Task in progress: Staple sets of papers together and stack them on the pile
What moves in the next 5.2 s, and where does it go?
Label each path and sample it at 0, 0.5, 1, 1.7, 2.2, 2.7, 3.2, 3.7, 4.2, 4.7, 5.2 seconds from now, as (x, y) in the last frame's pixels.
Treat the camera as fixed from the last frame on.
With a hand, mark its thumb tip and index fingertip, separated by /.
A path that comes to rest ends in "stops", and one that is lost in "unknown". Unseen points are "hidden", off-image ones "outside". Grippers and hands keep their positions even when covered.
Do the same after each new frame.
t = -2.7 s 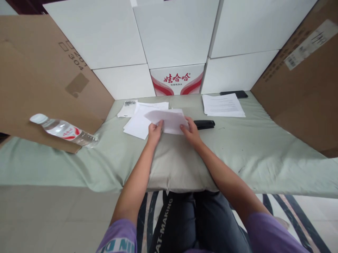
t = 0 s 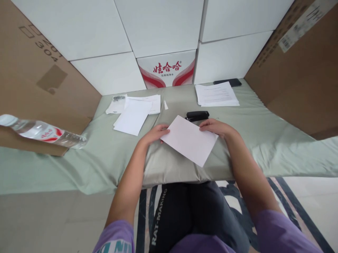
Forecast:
set of blank-backed white sheets: (190, 140) (196, 141) (197, 143) (195, 143) (195, 143) (195, 143) (194, 143) (194, 144) (193, 143) (191, 144) (182, 136)
left hand: (172, 132)/(172, 130) (176, 131)/(178, 129) (176, 131)/(180, 128) (177, 130)/(180, 128) (176, 130)/(180, 128) (176, 131)/(180, 128) (176, 130)/(179, 127) (176, 129)/(178, 126) (176, 129)/(179, 127) (174, 130)/(176, 128) (162, 126)/(164, 127)
right hand: (199, 131)/(198, 130) (206, 134)/(205, 135) (211, 114)/(212, 115) (187, 102)/(185, 103) (188, 103)/(187, 103) (187, 103)/(186, 103) (184, 104)/(183, 102) (185, 104)/(183, 103) (188, 100)/(186, 102) (195, 92)/(194, 94) (183, 98)/(183, 101)

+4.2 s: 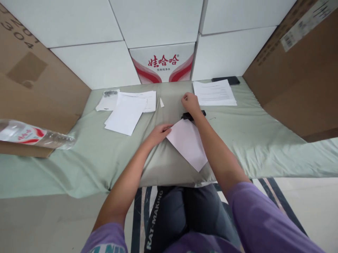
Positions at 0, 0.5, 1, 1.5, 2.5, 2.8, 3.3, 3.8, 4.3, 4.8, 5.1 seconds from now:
set of blank-backed white sheets: (189, 143) (187, 144) (178, 136) (154, 113) (219, 82) (212, 90) (216, 91) (218, 90) (217, 88) (216, 93) (216, 93)
left hand: (172, 129)/(175, 126) (170, 130)/(172, 128) (158, 126)/(159, 127) (131, 114)/(130, 115) (138, 118)/(136, 115) (138, 118)/(136, 115) stops
right hand: (185, 99)/(183, 100) (193, 90)/(192, 92) (180, 96)/(180, 100) (174, 112)/(177, 114) (235, 91)/(233, 89) (229, 92)/(230, 90) (229, 96)/(232, 89) (231, 98)/(235, 91) (229, 96)/(234, 91) (240, 92)/(248, 86) (240, 81)/(248, 66)

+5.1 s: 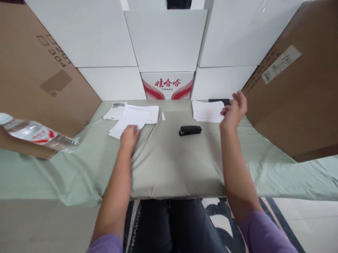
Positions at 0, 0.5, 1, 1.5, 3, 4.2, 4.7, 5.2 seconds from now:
set of sheets with printed tables: (129, 122) (137, 116) (162, 132) (161, 133) (162, 134) (158, 129) (163, 141) (161, 145)
left hand: (140, 130)/(139, 128) (127, 121)/(129, 120) (141, 130)/(134, 124) (140, 130)/(137, 126) (156, 134)/(156, 131) (147, 124)/(144, 119) (155, 131)/(157, 129) (156, 134)/(156, 132)
right hand: (229, 103)/(235, 92) (157, 132)/(158, 126) (171, 126)/(171, 124) (170, 127)/(169, 125) (174, 124)/(175, 123) (171, 128)/(172, 124) (183, 118)/(181, 118) (179, 132)/(177, 133)

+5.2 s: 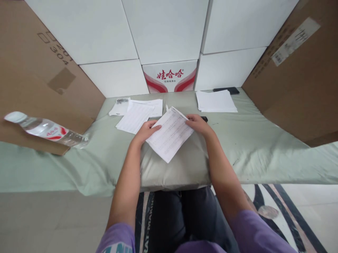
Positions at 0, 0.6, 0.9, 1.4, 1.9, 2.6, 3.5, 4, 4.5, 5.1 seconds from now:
set of sheets with printed tables: (170, 134) (169, 114) (170, 116) (169, 119) (169, 118) (169, 122) (168, 124) (167, 126) (169, 129) (167, 134)
left hand: (162, 126)/(163, 125) (153, 117)/(153, 114) (154, 117)/(153, 114) (155, 118)/(153, 113) (156, 119)/(156, 116) (156, 119)/(155, 117) (156, 120)/(154, 116) (157, 122)/(155, 119) (159, 124)/(158, 121) (159, 127)/(158, 126)
right hand: (186, 123)/(184, 124) (185, 114)/(185, 112) (187, 114)/(186, 111) (188, 112)/(186, 115) (188, 115)/(186, 111) (189, 110)/(184, 112) (185, 111)/(185, 114) (183, 116)/(184, 116) (184, 127)/(182, 126) (185, 135)/(180, 132)

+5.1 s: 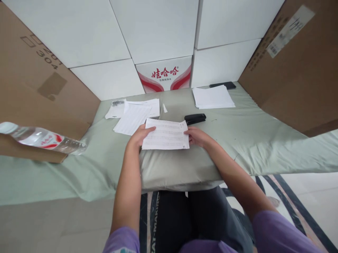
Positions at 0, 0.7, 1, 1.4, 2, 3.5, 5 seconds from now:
set of sheets with printed tables: (166, 134) (169, 149) (170, 148) (178, 144) (179, 143) (179, 141) (179, 144)
left hand: (157, 128)/(156, 126) (166, 141)/(167, 137) (167, 139)/(168, 137) (169, 136)/(170, 135) (169, 136)/(170, 135) (164, 133)/(160, 131) (167, 137)/(163, 137)
right hand: (184, 133)/(179, 131) (182, 134)/(180, 135) (186, 135)/(187, 137) (191, 133)/(194, 133) unknown

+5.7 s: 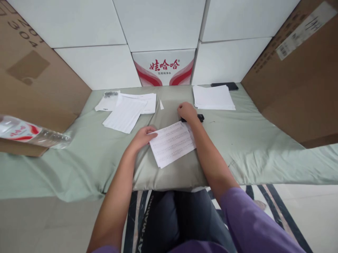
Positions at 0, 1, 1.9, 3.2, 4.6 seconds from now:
set of sheets with printed tables: (172, 143) (150, 110) (250, 53) (218, 93) (217, 95)
left hand: (158, 135)/(156, 135) (135, 123)/(132, 122) (145, 123)/(142, 124) (149, 125)/(147, 127) (136, 121)/(129, 121)
right hand: (181, 109)/(179, 112) (166, 103)/(166, 108) (217, 89)/(214, 94) (206, 103)/(208, 100) (150, 132)/(147, 129)

